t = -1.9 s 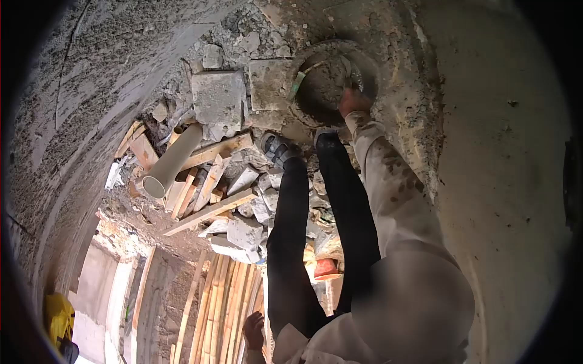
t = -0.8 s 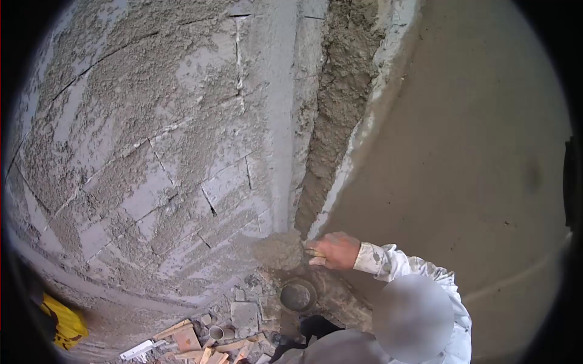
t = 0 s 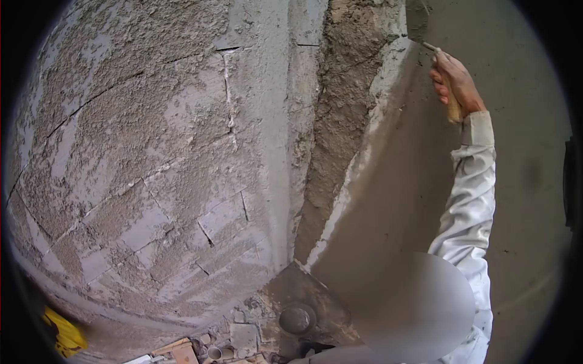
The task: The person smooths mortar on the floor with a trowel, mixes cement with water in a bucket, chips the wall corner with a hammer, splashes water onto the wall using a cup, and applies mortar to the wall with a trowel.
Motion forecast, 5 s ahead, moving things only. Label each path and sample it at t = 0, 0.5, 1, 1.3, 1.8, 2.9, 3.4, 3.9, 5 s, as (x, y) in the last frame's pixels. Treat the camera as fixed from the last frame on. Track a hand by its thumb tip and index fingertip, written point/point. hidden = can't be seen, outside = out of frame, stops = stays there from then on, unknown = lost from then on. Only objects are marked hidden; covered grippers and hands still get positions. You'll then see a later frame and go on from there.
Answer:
wooden-handled masonry trowel: (312, 305) (320, 310) (302, 316) (300, 315) (292, 321) (260, 303) (336, 243) (446, 113) (297, 325)

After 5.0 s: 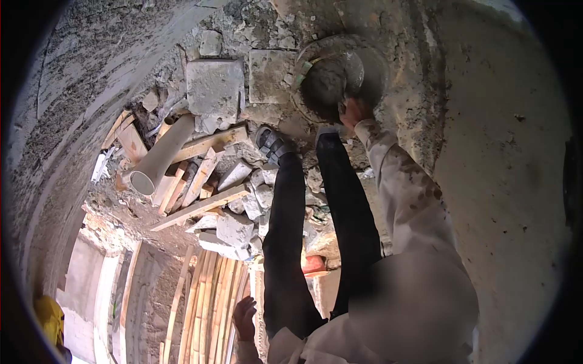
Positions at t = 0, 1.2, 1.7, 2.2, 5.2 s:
wooden-handled masonry trowel: (335, 89) hidden hidden (432, 196) hidden

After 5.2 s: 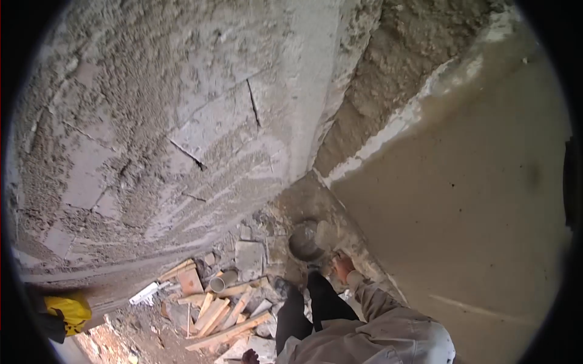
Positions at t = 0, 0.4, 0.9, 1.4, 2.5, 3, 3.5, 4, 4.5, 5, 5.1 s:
wooden-handled masonry trowel: hidden (327, 241) (319, 240) (302, 247) hidden hidden (338, 242) (312, 237) (310, 248) (301, 244) (303, 237)

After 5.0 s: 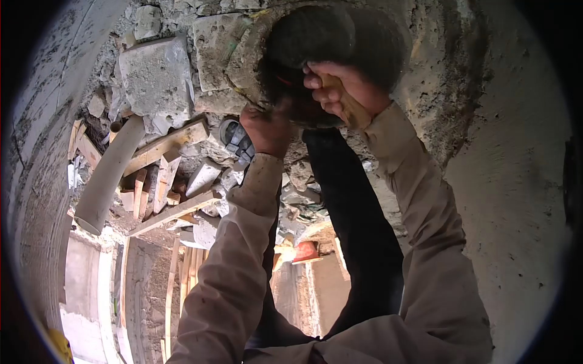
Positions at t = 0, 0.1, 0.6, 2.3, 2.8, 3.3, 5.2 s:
wooden-handled masonry trowel: (314, 59) (334, 38) (359, 49) hidden hidden hidden hidden
mortar-crusted bucket: (319, 62) (321, 58) (361, 46) hidden hidden hidden hidden
left hand: (286, 96)/(276, 88) (282, 88)/(272, 78) (329, 64)/(327, 54) unknown
right hand: (320, 55)/(311, 66) (341, 36)/(328, 46) (365, 97)/(359, 71) unknown

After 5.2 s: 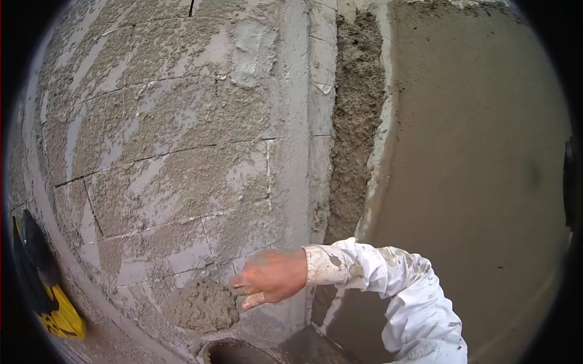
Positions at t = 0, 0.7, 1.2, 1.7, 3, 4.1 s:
wooden-handled masonry trowel: hidden hidden (259, 357) outside (318, 235) outside
mortar-crusted bucket: hidden hidden (248, 354) outside (249, 340) outside

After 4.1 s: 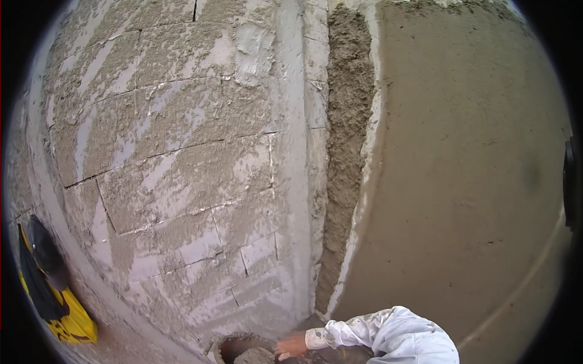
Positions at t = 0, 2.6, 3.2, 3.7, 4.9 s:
wooden-handled masonry trowel: (261, 356) (389, 64) (242, 71) hidden outside
mortar-crusted bucket: (242, 350) (263, 306) hidden hidden (276, 355)
left hand: (236, 347)/(237, 354) (237, 306)/(235, 309) (233, 318)/(231, 320) unknown
right hand: (280, 358)/(278, 351) (402, 60)/(409, 61) (261, 60)/(271, 69) unknown

